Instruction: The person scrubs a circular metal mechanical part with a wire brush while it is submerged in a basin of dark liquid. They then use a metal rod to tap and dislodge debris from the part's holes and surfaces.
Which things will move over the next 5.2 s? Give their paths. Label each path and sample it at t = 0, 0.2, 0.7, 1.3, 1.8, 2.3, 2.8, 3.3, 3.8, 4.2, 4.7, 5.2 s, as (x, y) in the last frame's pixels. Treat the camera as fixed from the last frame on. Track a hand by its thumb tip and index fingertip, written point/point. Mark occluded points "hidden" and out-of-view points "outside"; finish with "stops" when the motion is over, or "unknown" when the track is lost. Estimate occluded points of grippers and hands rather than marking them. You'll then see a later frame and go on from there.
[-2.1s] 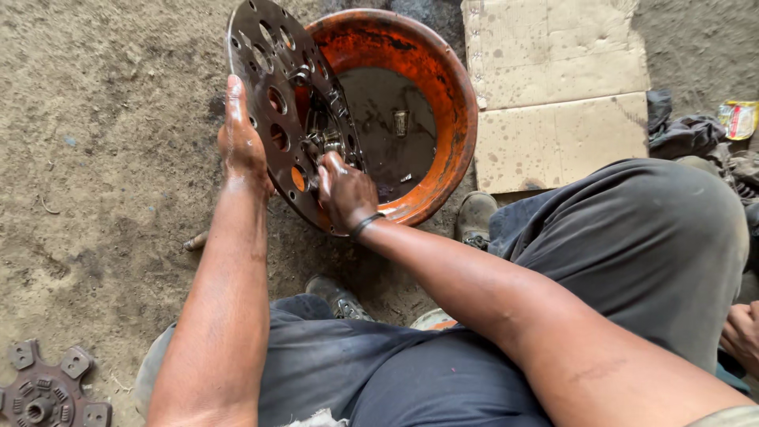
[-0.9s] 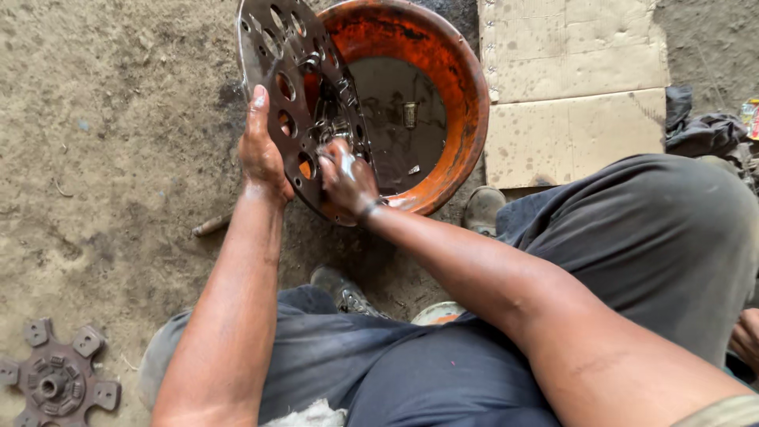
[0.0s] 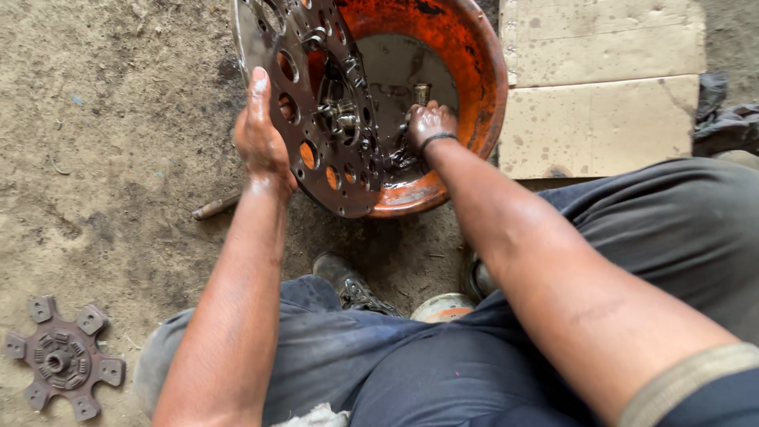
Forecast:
round perforated metal plate: (311, 95) (309, 95) (315, 87) (314, 88) (310, 83) (302, 80) (298, 84) (301, 82) (305, 84) (307, 90) (303, 89) (301, 89)
small dark scrubber: (408, 130) (411, 129) (403, 144) (385, 129) (348, 141) (339, 125) (334, 127) (348, 143) (339, 147) (356, 145) (346, 147) (326, 109)
left hand: (258, 76)/(265, 77) (253, 82)/(283, 79) (260, 74)/(285, 70) (253, 69)/(260, 60) (248, 61)/(253, 56) (242, 60)/(257, 61) (242, 58)/(258, 52) (247, 57)/(252, 61) (253, 59)/(267, 56) (256, 68)/(263, 69) (248, 60)/(270, 58) (254, 60)/(266, 58)
right hand: (416, 116)/(416, 121) (421, 131)/(417, 124) (418, 144)/(423, 137) (389, 134)/(395, 126) (356, 137)/(356, 125) (349, 136)/(351, 123) (346, 139)/(347, 123) (352, 135)/(351, 125) (343, 128)/(346, 130) (352, 132)/(353, 131) (343, 139)/(345, 128) (325, 115)/(333, 103)

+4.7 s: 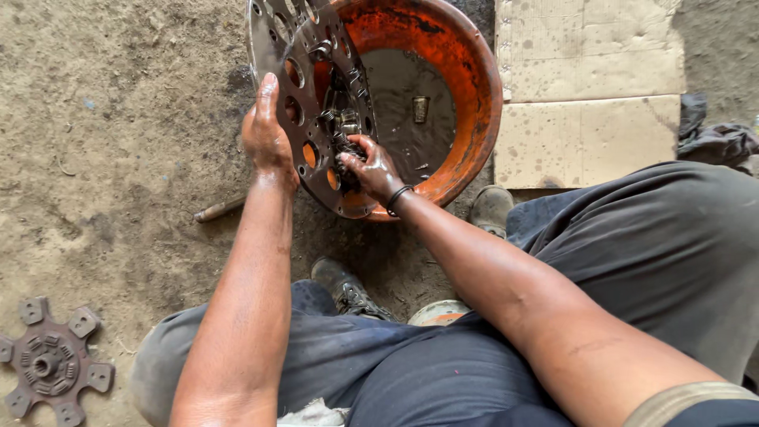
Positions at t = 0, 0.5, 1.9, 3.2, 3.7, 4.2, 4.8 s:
small dark scrubber: (349, 159) (330, 124) (332, 155) (355, 143) (391, 150) (388, 165) (401, 177)
left hand: (266, 76)/(283, 74) (270, 76)/(279, 74) (259, 67)/(265, 64) (255, 79)/(264, 84) (258, 89)/(283, 87) (247, 75)/(259, 77) (251, 118)/(289, 95)
right hand: (346, 151)/(348, 142) (331, 129)/(337, 118) (336, 166)/(338, 160) (367, 148)/(374, 146) (403, 144)/(415, 145) (389, 137)/(394, 134) (338, 150)/(345, 153)

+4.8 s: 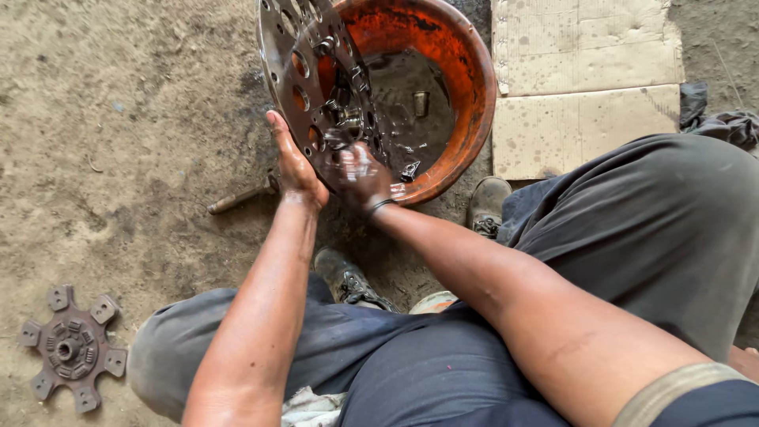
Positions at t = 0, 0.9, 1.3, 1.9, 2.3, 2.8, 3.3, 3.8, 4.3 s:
round perforated metal plate: (323, 97) (317, 96) (328, 87) (331, 89) (315, 86) (305, 89) (305, 99) (310, 113) (309, 110)
small dark scrubber: (409, 172) (409, 172) (409, 172) (409, 172) (409, 172) (409, 172) (409, 172) (409, 172) (359, 161)
left hand: (266, 119)/(300, 98) (255, 115)/(322, 108) (302, 100)/(320, 91) (292, 108)/(317, 74) (282, 97)/(294, 64) (275, 104)/(273, 74) (283, 100)/(285, 77) (288, 110)/(303, 89) (282, 111)/(301, 91)
right hand: (345, 152)/(352, 155) (336, 149)/(334, 163) (330, 103)/(336, 122) (302, 53)/(307, 53) (339, 143)/(336, 130) (293, 87)/(302, 90) (331, 138)/(327, 125) (333, 140)/(326, 134) (324, 129)/(322, 132)

